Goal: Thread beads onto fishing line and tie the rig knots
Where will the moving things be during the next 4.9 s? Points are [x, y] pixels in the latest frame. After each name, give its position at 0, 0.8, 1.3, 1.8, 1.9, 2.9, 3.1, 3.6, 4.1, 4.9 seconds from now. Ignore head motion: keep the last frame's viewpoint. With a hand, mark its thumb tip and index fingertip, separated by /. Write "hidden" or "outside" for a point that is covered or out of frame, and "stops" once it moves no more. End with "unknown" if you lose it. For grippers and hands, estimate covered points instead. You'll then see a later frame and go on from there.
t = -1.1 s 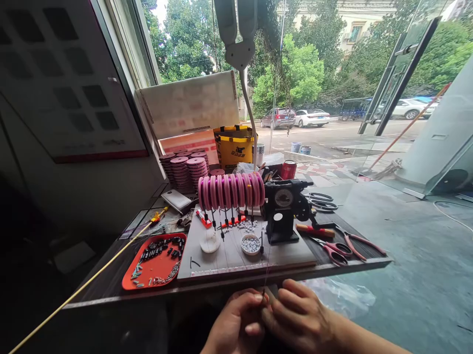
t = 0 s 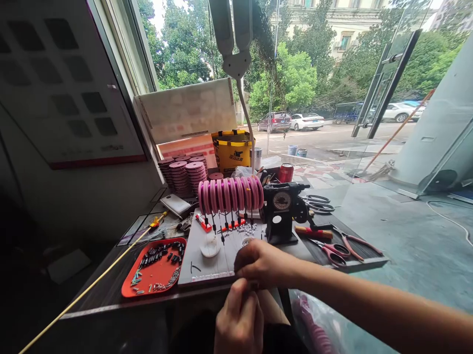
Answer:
thin pink fishing line: [267, 278] [272, 278] [275, 277] [277, 277] [277, 277] [277, 274] [277, 274] [275, 272] [276, 273] [276, 268]
left hand: [248, 300]/[264, 294] [272, 305]/[266, 300] [277, 307]/[271, 305] [283, 306]/[274, 307] [284, 306]/[275, 310] [276, 311]/[276, 311] [275, 311]/[276, 309] [278, 299]/[273, 307] [277, 305]/[273, 306] [275, 304]/[273, 306]
right hand: [241, 277]/[241, 278] [287, 324]/[273, 321] [281, 316]/[284, 325] [288, 322]/[290, 325] [290, 325]/[292, 328] [296, 299]/[283, 299] [295, 301]/[280, 296] [287, 299]/[281, 307] [293, 301]/[277, 293] [276, 295]/[278, 307]

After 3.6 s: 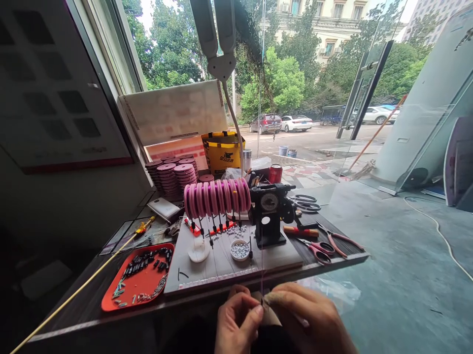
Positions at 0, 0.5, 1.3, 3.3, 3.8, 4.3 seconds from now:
small metal swivel connector: [262, 303] [263, 307] [263, 309] [260, 309] [260, 311] [264, 313]
right hand: [273, 305]/[267, 313] [277, 307]/[263, 299] [263, 301]/[265, 313] unknown

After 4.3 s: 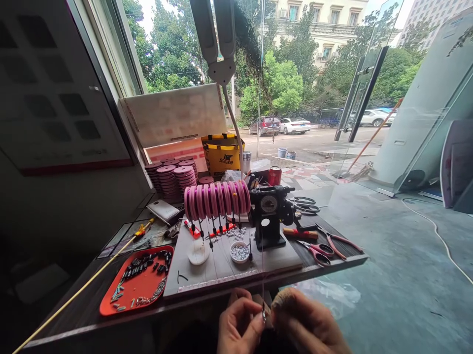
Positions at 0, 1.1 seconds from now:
right hand: [278, 306]/[279, 319] [273, 294]/[273, 295]

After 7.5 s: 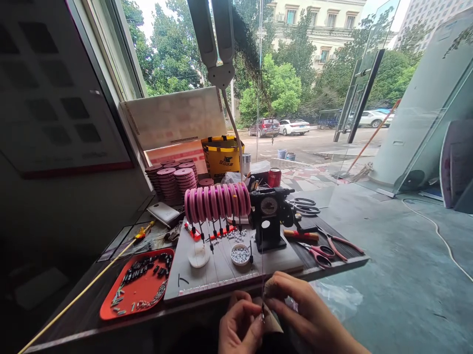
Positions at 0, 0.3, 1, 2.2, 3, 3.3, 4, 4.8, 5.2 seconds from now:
right hand: [268, 300]/[274, 313] [267, 303]/[274, 314] [270, 312]/[275, 323] [265, 341]/[259, 339] [276, 302]/[280, 309] [275, 284]/[280, 292] stops

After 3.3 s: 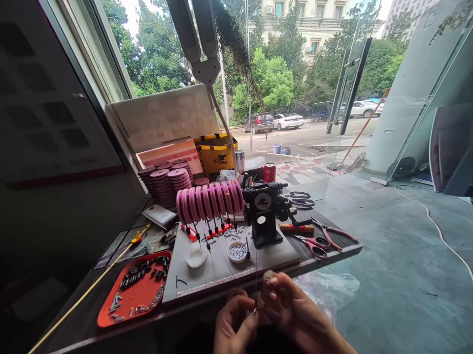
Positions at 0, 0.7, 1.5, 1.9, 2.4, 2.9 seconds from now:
left hand: [259, 309]/[254, 309] [256, 297]/[258, 311] [254, 304]/[258, 310] [253, 306]/[262, 307] [257, 306]/[264, 307] [252, 297]/[256, 305]

